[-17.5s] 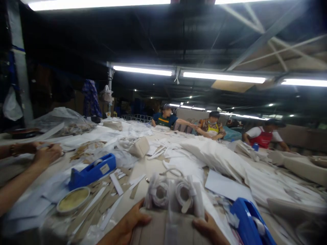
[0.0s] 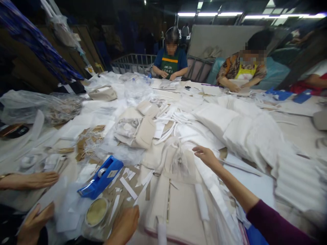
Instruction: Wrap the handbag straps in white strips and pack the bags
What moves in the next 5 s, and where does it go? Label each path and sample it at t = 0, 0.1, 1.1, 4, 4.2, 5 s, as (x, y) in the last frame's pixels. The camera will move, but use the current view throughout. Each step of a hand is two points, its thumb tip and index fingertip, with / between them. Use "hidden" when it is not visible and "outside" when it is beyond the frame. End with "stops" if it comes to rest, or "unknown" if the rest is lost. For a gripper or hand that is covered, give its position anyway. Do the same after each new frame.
beige handbag with long loose straps: (176, 204) (176, 204) (185, 184) (180, 219) stops
white foam sheet: hidden hidden hidden (314, 185) outside (183, 205)
right hand: (196, 155)/(193, 153) (201, 167)/(198, 164) unknown

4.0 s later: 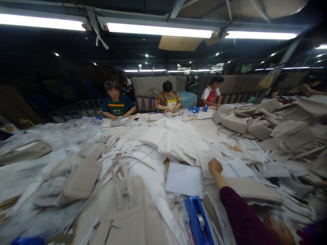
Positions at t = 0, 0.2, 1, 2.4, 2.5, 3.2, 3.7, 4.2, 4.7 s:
white foam sheet: (207, 163) (198, 154) outside outside outside (115, 244) outside outside outside
right hand: (211, 163)/(210, 165) (202, 156)/(202, 152) outside (140, 239)/outside outside outside (138, 227)/(136, 217) (138, 227)/(138, 214) (140, 216)/(140, 209)

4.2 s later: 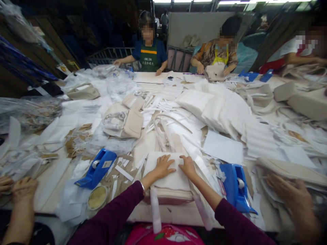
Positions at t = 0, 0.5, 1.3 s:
right hand: (182, 165)/(181, 158) (184, 160)/(182, 155) (175, 170)/(175, 160)

